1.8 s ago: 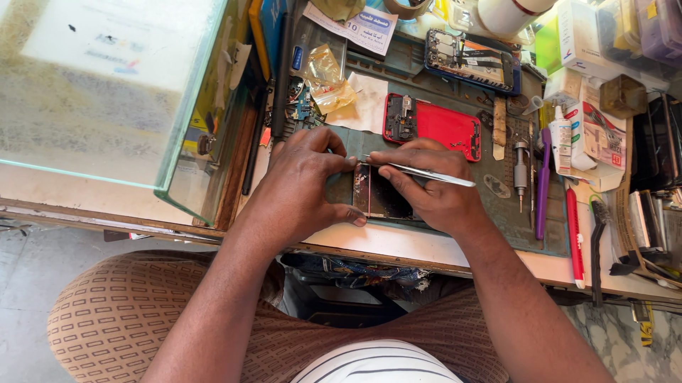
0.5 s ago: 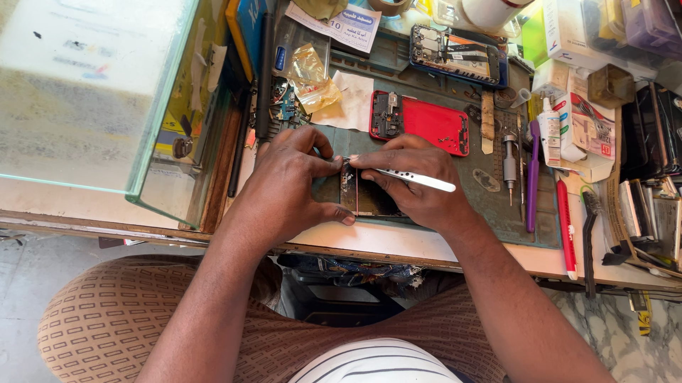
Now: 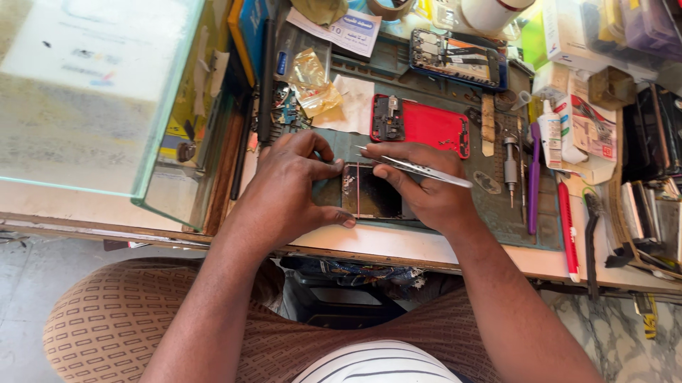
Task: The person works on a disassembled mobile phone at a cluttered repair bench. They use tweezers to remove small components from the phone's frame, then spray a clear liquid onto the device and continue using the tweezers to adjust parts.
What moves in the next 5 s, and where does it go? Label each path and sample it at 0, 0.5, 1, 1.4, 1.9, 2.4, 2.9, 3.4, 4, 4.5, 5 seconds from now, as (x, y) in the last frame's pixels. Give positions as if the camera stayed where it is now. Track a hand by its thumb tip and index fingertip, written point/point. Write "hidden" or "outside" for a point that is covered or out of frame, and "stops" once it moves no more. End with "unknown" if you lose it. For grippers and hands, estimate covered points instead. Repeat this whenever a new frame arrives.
metal tweezers: (416, 168) (404, 193) (396, 199) (392, 198) (396, 189) (402, 188) (404, 187) (397, 193) (405, 187) (412, 199) (448, 181)
black and silver phone frame with rubber band: (388, 194) (377, 200) (374, 201) (373, 202) (374, 202) (376, 201) (374, 201) (374, 202) (377, 201) (375, 205) (393, 189)
left hand: (348, 230)/(343, 171) (347, 230)/(343, 169) (348, 230)/(341, 171) (347, 231)/(345, 174) (346, 233)/(343, 174) (347, 233)/(342, 171) (348, 232)/(341, 169) (349, 231)/(341, 169) (348, 233)/(341, 170) (355, 189)/(350, 163) (334, 163)/(316, 172)
right hand: (373, 173)/(369, 149) (373, 187)/(379, 173) (369, 188)/(377, 181) (366, 191)/(365, 184) (363, 186)/(371, 178) (368, 186)/(377, 178) (368, 182)/(382, 179) (362, 182)/(377, 179) (368, 185)/(381, 179) (373, 196)/(387, 187) (411, 179)/(428, 171)

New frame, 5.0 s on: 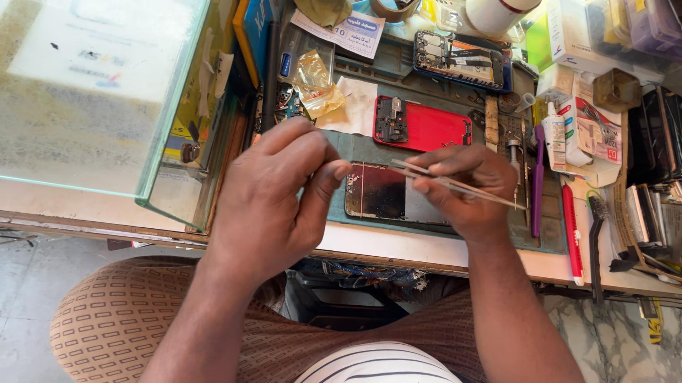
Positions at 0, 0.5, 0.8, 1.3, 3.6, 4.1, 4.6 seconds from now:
metal tweezers: (458, 185) (450, 206) (503, 177) (514, 193) (519, 195) stops
black and silver phone frame with rubber band: (401, 194) (401, 194) (401, 194) (401, 194) (418, 197) (422, 185) (454, 191)
clear spray bottle with white nozzle: hidden hidden hidden hidden hidden outside (605, 231)
left hand: (343, 165)/(325, 174) (375, 190)/(366, 185) (348, 164)/(338, 171) outside (383, 232)/(368, 152) (382, 220)/(390, 137) (450, 227)/(444, 117)
right hand: (420, 182)/(437, 175) (418, 217)/(429, 200) (478, 173)/(484, 166) (480, 172)/(492, 171) unknown

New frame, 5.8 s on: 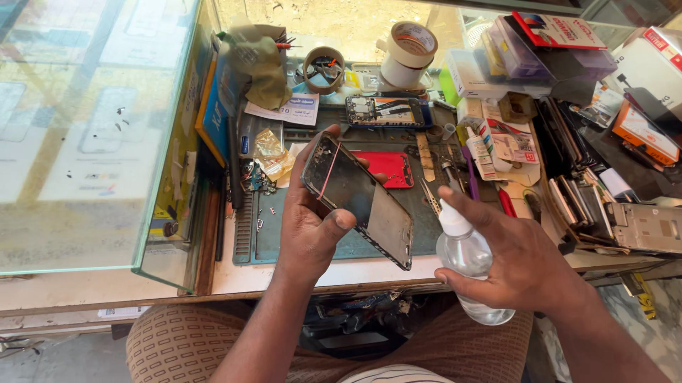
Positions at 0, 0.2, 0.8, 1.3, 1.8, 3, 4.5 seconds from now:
black and silver phone frame with rubber band: (360, 201) (359, 204) (359, 208) (379, 217) (389, 218) (393, 213) (370, 275)
clear spray bottle with white nozzle: (471, 264) (460, 269) (454, 277) (461, 281) (453, 285) (420, 314) (447, 269)
left hand: (349, 223)/(331, 131) (356, 229)/(333, 135) (358, 249)/(326, 146) (390, 267)/(351, 171) (397, 262)/(360, 188) (395, 253)/(373, 195) (360, 220)/(393, 220)
right hand: (445, 279)/(449, 189) (432, 283)/(430, 205) (425, 287)/(426, 208) (428, 284)/(440, 206) (422, 284)/(437, 204) (389, 320)/(395, 232) (417, 276)/(415, 200)

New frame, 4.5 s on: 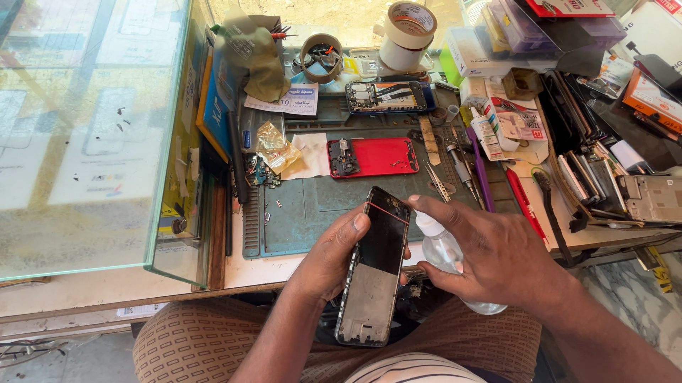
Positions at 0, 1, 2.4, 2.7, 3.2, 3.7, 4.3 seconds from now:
black and silver phone frame with rubber band: (375, 268) (374, 255) (350, 222) (336, 219) (320, 216) (329, 210) (333, 213)
clear spray bottle with white nozzle: (452, 260) (445, 284) (462, 293) (462, 291) (489, 268) hidden hidden
left hand: (362, 214)/(396, 213) (360, 208)/(391, 194) (288, 200)/(328, 156) (269, 200)/(318, 147) (267, 191)/(308, 144) (280, 183)/(315, 149) (280, 187)/(325, 158)
right hand: (422, 268)/(416, 192) (417, 298)/(406, 222) (441, 309)/(454, 222) (442, 306)/(458, 222) (471, 277)/(508, 193) (547, 96)/(601, 24) (530, 8)/outside

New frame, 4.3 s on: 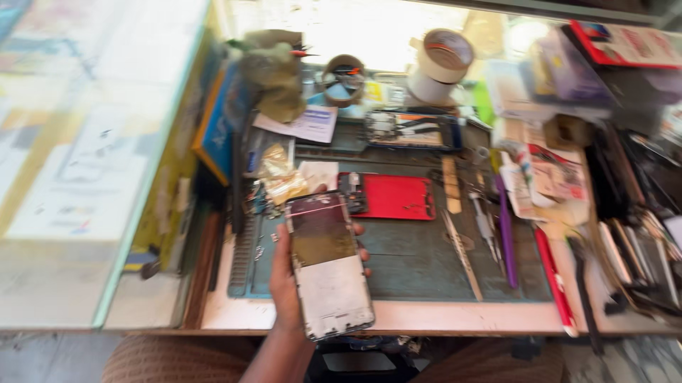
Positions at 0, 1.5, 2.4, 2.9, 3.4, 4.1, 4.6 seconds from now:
metal tweezers: (462, 255) (462, 255) (462, 255) (462, 255) (462, 255) (492, 253) (510, 290)
black and silver phone frame with rubber band: (328, 264) (355, 287) (383, 263) stops
left hand: (275, 228)/(329, 200) (293, 251)/(350, 220) (343, 296)/(324, 236) (345, 285)/(324, 248) (341, 284)/(325, 250) (339, 292)/(323, 244) (354, 298)/(327, 234)
right hand: (586, 58)/(638, 5) (382, 362)/(406, 289) (439, 276)/(438, 235) (422, 271)/(429, 237) (437, 264)/(440, 235) (491, 245)/(500, 215) (494, 267)/(497, 248)

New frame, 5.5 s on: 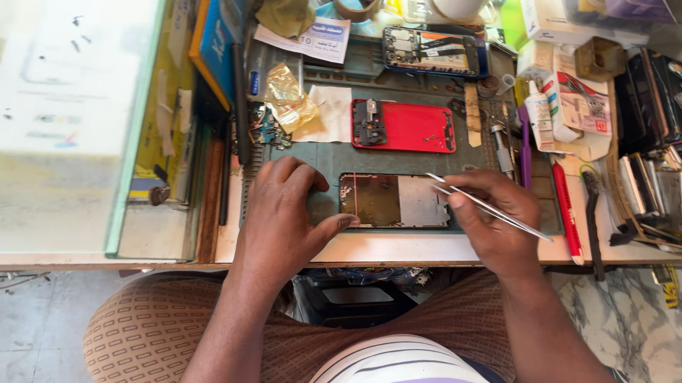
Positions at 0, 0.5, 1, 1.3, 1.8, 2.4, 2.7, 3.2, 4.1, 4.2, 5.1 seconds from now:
metal tweezers: (490, 207) (391, 183) (383, 180) (386, 176) (386, 173) (384, 176) (393, 185) (379, 205) (380, 207) (379, 208) (376, 212)
black and silver phone frame with rubber band: (394, 201) (371, 208) (367, 207) (369, 208) (369, 206) (367, 208) (365, 208) (352, 198) stops
left hand: (350, 225)/(318, 193) (343, 240)/(315, 203) (347, 238)/(318, 203) (348, 235)/(319, 202) (348, 237)/(325, 202) (349, 238)/(326, 202) (338, 238)/(325, 203) (309, 207)/(321, 186) (313, 208)/(324, 178) stops
right hand: (451, 196)/(449, 183) (365, 190)/(361, 179) (361, 190)/(359, 181) (362, 183)/(360, 175) (361, 178)/(359, 170) (361, 180)/(360, 174) (365, 192)/(367, 185) (355, 212)/(358, 202) (357, 216)/(360, 207) stops

